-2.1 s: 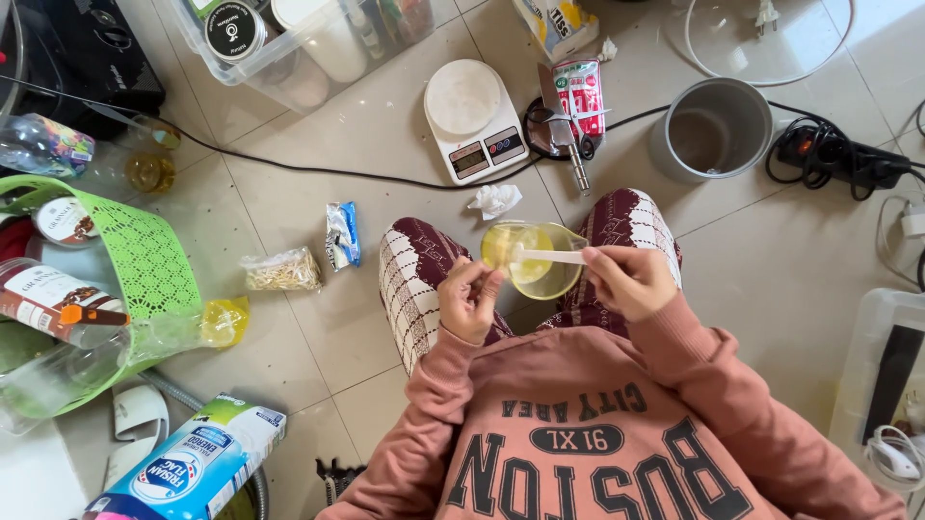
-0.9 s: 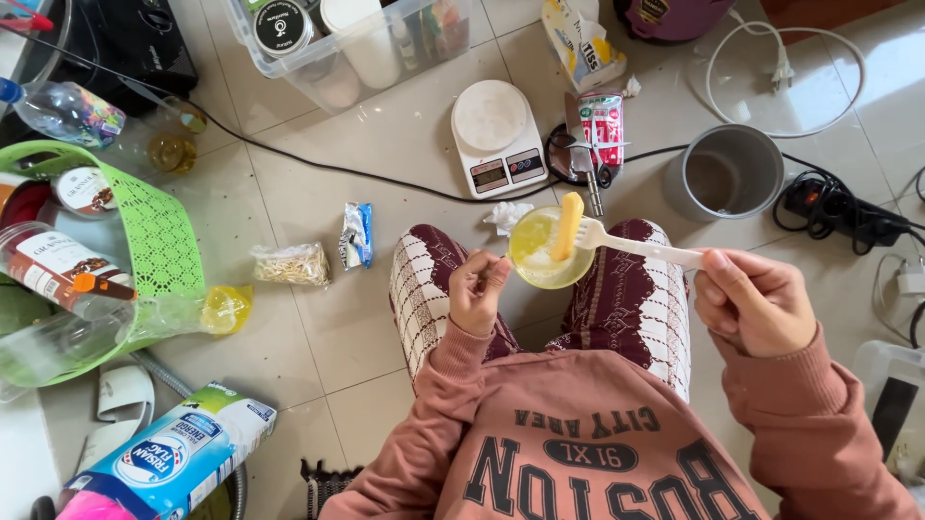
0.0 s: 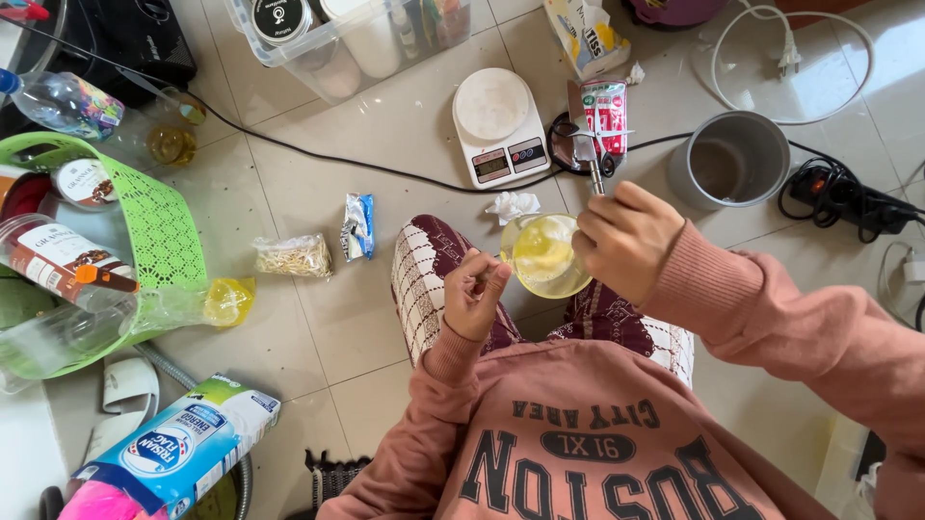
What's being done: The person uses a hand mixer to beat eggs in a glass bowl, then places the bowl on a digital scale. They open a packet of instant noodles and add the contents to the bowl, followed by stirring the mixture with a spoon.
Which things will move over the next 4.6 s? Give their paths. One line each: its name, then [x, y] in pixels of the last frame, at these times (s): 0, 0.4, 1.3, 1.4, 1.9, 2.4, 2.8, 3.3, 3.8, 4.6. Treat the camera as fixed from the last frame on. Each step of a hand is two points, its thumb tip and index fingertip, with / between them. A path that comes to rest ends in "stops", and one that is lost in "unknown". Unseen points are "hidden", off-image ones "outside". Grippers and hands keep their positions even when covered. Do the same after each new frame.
clear plastic measuring cup: [546, 254] [551, 259] [564, 255] [561, 257] stops
white plastic fork: [565, 250] [552, 248] [571, 260] [567, 249] [573, 276] [568, 274] [565, 272] [567, 256] [574, 241] [561, 270]
left hand: [508, 268]/[504, 283] [516, 267]/[511, 283] [531, 265]/[517, 280] stops
right hand: [603, 248]/[595, 239] [588, 255]/[569, 249] [584, 266]/[580, 256] [584, 257]/[580, 247] [581, 274]/[571, 267] [597, 264]/[583, 254] [585, 270]/[575, 266] [590, 262]/[582, 250] [593, 255]/[582, 248] [577, 269]/[570, 260]

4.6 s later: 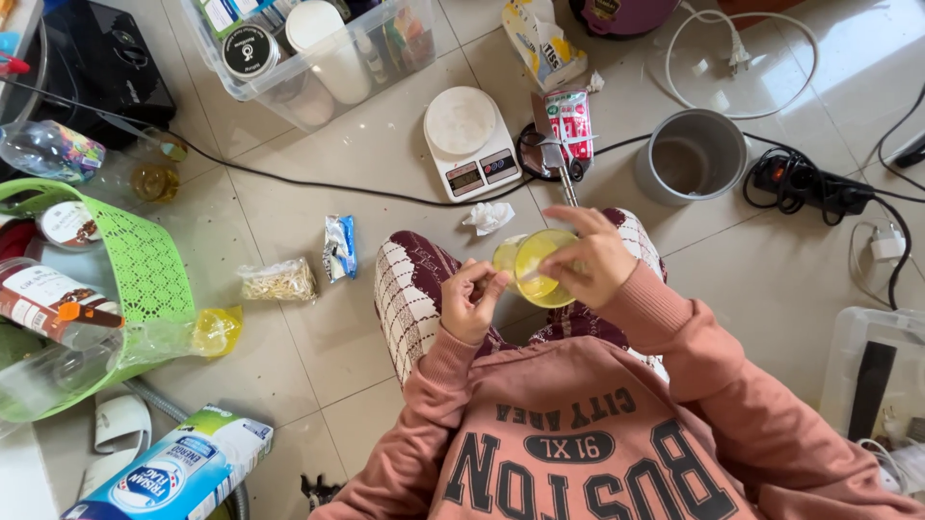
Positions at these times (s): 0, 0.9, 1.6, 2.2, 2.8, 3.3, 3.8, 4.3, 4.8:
clear plastic measuring cup: [539, 267] [537, 268] [541, 289] [548, 306] [573, 290] [574, 285] [577, 284] [586, 274] [675, 288]
white plastic fork: [535, 273] [534, 284] [545, 278] [551, 292] [565, 284] [575, 278] [572, 287] hidden hidden
left hand: [506, 276]/[496, 290] [504, 281]/[496, 299] [505, 299]/[494, 316] [513, 310]/[503, 322] [542, 293]/[531, 308] [544, 286]/[533, 302] [546, 286]/[533, 303] [554, 278]/[542, 290] [591, 292]/[556, 320]
right hand: [550, 271]/[542, 263] [547, 281]/[538, 275] [570, 288]/[556, 282] [571, 311]/[561, 301] [599, 285]/[588, 276] [591, 282]/[584, 274] [589, 285]/[582, 280] [620, 268]/[607, 255] [809, 318]/[758, 295]

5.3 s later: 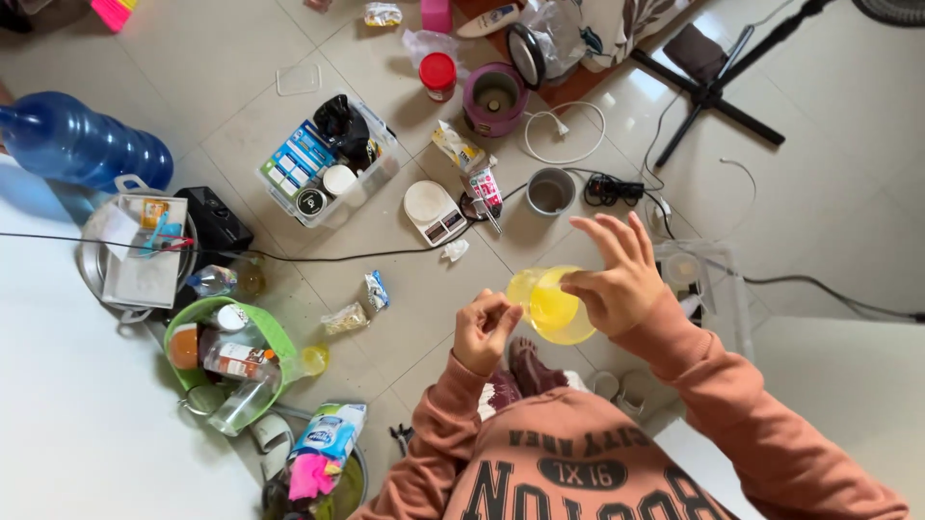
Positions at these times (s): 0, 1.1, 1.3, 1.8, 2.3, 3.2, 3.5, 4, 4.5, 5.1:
clear plastic measuring cup: [554, 303] [722, 298] [760, 259] [873, 122] outside outside outside outside outside outside
white plastic fork: hidden [737, 308] [780, 254] outside outside outside outside outside outside outside
left hand: [520, 307]/[511, 320] [691, 287]/[674, 290] [728, 247]/[711, 249] [848, 96]/[824, 100] outside outside outside outside outside outside
right hand: [574, 295]/[565, 288] [752, 318]/[747, 306] [790, 274]/[787, 259] outside outside outside outside outside outside outside

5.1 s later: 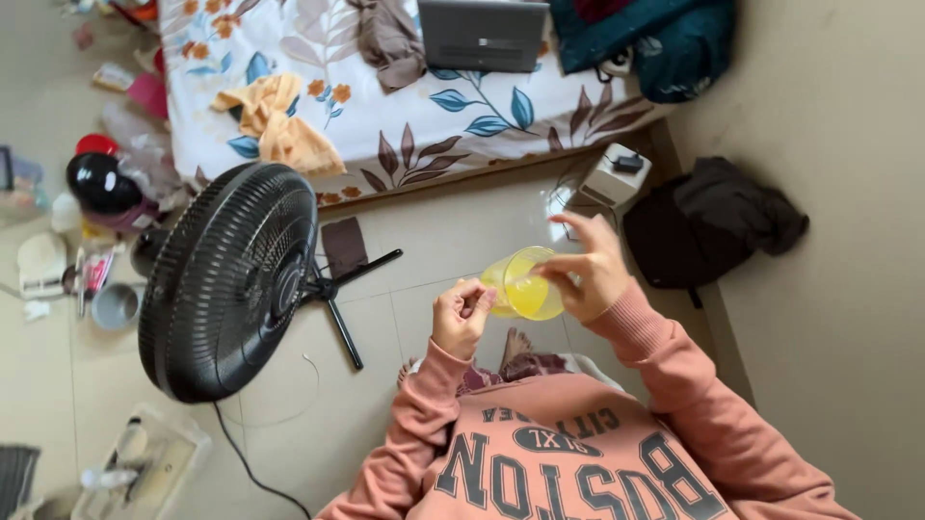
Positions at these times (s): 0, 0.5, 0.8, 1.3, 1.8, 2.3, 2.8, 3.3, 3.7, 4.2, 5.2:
clear plastic measuring cup: [525, 283] [552, 264] [557, 264] [555, 256] [563, 258] [571, 262] [570, 265] [569, 264] [571, 264] [574, 268] [562, 266]
white plastic fork: [529, 273] [555, 277] [564, 273] [563, 253] [557, 240] [570, 270] [577, 280] [573, 260] [574, 278] [577, 264] [571, 275]
left hand: [495, 290]/[486, 303] [529, 279]/[526, 293] [534, 281]/[531, 295] [531, 272]/[528, 289] [534, 275]/[531, 289] [542, 277]/[539, 291] [544, 281]/[541, 296] [544, 280]/[540, 294] [544, 281]/[541, 293] [547, 282]/[542, 297] [537, 281]/[534, 296]
right hand: [547, 281]/[537, 274] [571, 262]/[559, 266] [580, 261]/[568, 266] [583, 244]/[571, 248] [580, 239]/[568, 237] [587, 258]/[576, 261] [593, 264]/[584, 272] [591, 253]/[581, 255] [589, 264]/[577, 268] [593, 257]/[583, 256] [585, 263]/[578, 263]

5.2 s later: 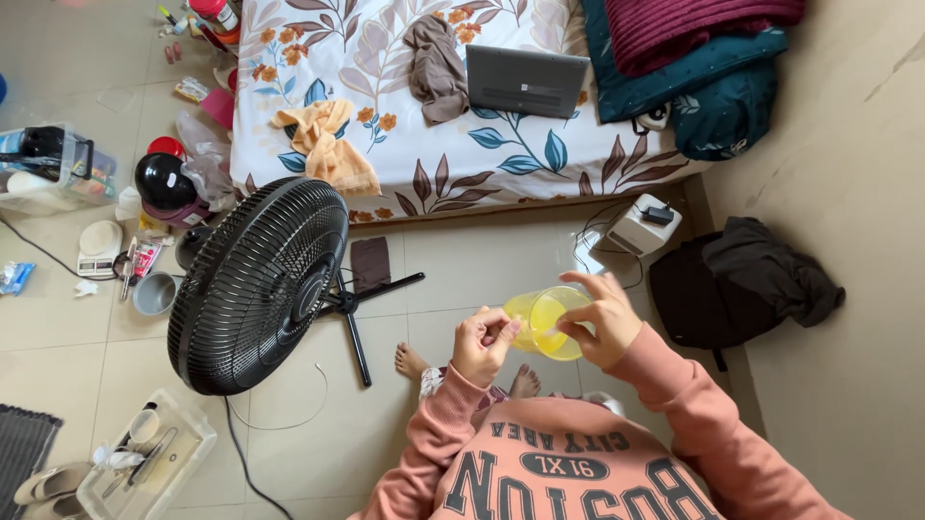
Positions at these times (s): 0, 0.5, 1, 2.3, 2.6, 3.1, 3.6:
clear plastic measuring cup: [546, 321] [547, 322] [544, 315] [549, 305] [553, 305] [558, 305] [564, 307]
white plastic fork: [551, 331] [545, 315] [543, 331] [596, 288] [613, 279] [584, 310] [589, 315]
right hand: [567, 327]/[562, 323] [567, 314]/[554, 314] [564, 326]/[549, 325] [637, 275]/[629, 274] [658, 260]/[644, 260] [632, 317]/[618, 307] [620, 322]/[608, 312]

